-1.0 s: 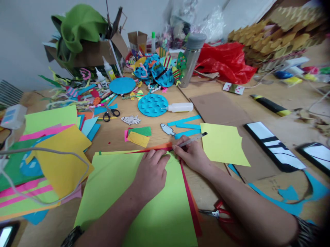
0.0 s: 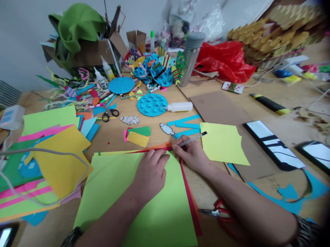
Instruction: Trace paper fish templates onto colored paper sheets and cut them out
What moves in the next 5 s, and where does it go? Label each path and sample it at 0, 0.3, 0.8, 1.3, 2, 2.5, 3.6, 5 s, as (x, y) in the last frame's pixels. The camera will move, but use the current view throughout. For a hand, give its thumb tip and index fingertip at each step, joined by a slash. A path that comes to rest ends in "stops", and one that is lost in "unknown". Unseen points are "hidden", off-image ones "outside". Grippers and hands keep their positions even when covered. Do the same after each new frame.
clear pen with black tip: (189, 141) (189, 141) (189, 140) (189, 141) (192, 139) (198, 171) stops
red-handled scissors: (221, 215) (221, 215) (221, 215) (221, 215) (221, 215) (221, 215) (252, 201) (174, 146)
left hand: (160, 166)/(171, 156) (160, 166)/(171, 156) (160, 166)/(171, 157) (160, 166)/(171, 157) (155, 162)/(166, 149) (154, 160)/(161, 153) (154, 161)/(158, 152) (151, 159)/(158, 154)
right hand: (172, 145)/(176, 149) (172, 144)/(176, 149) (173, 145)/(177, 149) (172, 144)/(178, 148) (179, 148)/(184, 152) (215, 188)/(225, 192) (258, 216)/(246, 206) (178, 151)/(175, 151)

